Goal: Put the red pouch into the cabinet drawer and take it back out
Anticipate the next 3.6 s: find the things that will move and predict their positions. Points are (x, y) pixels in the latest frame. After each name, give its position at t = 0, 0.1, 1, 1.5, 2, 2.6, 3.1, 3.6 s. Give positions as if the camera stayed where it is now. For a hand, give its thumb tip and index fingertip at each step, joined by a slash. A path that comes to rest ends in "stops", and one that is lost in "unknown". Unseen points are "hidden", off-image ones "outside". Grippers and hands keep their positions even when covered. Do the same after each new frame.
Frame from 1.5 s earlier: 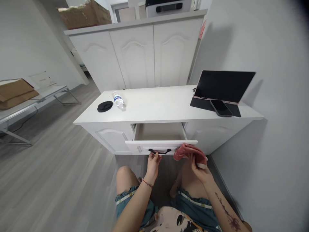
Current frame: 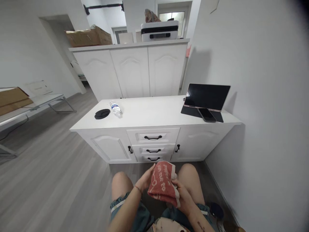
red pouch with white lettering: (163, 183) (162, 188) (156, 212) (161, 184) (168, 164) hidden hidden (175, 155)
white drawer with black handle: (154, 150) (154, 150) (154, 150) (154, 150) (154, 150) (154, 151) (154, 161) (154, 169)
right hand: (169, 181)/(165, 181) (168, 184)/(163, 183) (165, 203)/(160, 202) (165, 181)/(162, 180) (168, 160)/(167, 162) unknown

